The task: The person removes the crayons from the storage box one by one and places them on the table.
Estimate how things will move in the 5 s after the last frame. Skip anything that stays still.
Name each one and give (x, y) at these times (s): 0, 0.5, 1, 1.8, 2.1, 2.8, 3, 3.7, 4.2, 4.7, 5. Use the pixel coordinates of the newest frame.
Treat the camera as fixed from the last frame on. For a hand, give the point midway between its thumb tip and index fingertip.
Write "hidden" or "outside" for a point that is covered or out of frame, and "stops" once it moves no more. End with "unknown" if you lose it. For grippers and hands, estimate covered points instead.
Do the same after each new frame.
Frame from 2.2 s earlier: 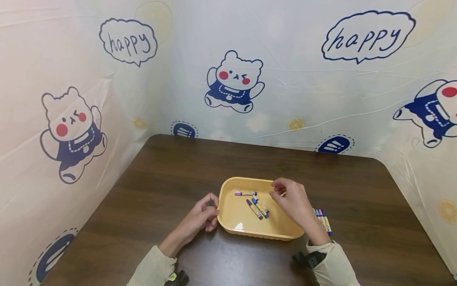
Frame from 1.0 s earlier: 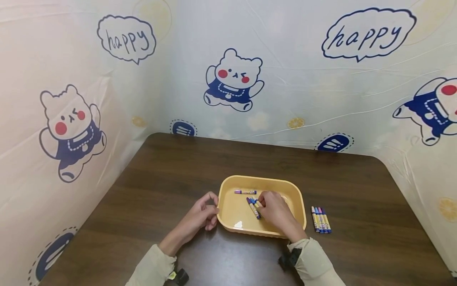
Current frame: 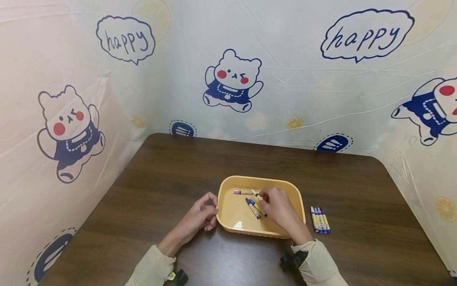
white crayon: (258, 196) (259, 194) (264, 193) (292, 193) (305, 194) (330, 206) (331, 209) (328, 218) stops
right hand: (253, 200) (255, 197) (260, 197) (286, 196) (301, 199) (324, 210) (326, 215) stops

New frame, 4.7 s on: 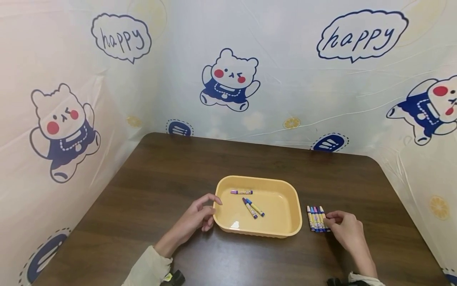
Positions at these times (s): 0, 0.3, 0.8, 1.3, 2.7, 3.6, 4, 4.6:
blue crayon: (256, 208) (256, 208) (256, 208) (256, 208) (256, 208) (253, 208) (254, 207) (258, 198)
right hand: (320, 219) (322, 217) (316, 207) (298, 200) (249, 203) (251, 212) (252, 210) (255, 203)

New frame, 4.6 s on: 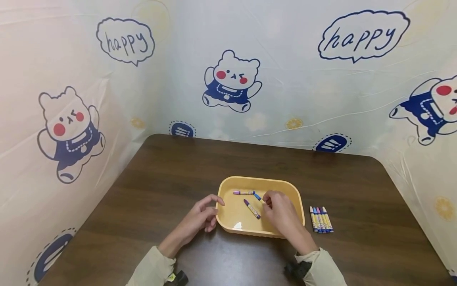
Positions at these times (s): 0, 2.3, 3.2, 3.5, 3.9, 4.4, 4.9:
blue crayon: (260, 199) (334, 217) (331, 219) stops
right hand: (257, 204) (329, 219) (327, 219) (327, 214) (317, 208) (286, 201) (257, 196)

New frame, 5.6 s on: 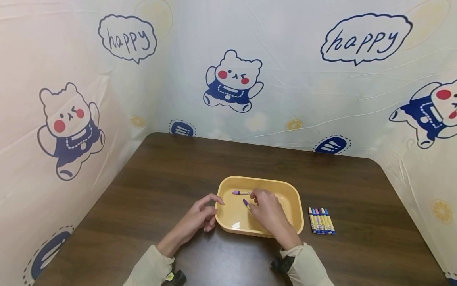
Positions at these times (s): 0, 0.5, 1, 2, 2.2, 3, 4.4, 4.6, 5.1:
dark purple crayon: (248, 205) (250, 208) (250, 208) (254, 199) (255, 197) (270, 197) (330, 205) (330, 209) (334, 218)
right hand: (245, 203) (246, 211) (246, 211) (251, 202) (251, 200) (266, 201) (325, 210) (326, 214) (330, 220)

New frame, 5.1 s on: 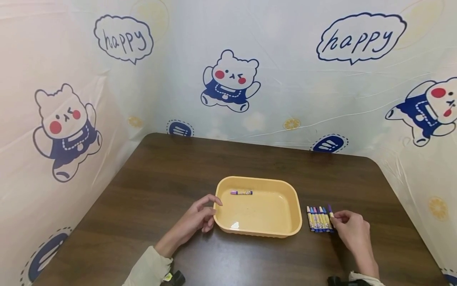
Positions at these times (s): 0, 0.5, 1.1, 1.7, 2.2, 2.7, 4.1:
right hand: (328, 219) (327, 221) (326, 221) (325, 215) (313, 204) (280, 196) (239, 199)

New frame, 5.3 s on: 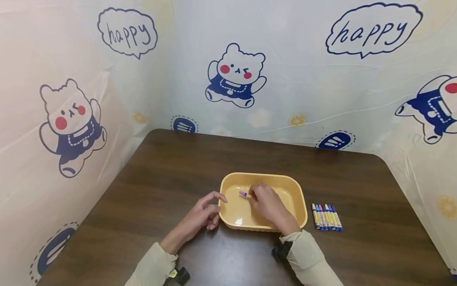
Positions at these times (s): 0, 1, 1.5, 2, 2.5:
light purple crayon: (248, 195) (269, 184) (288, 187) (304, 195) (332, 201)
right hand: (244, 198) (265, 187) (284, 191) (300, 199) (326, 206)

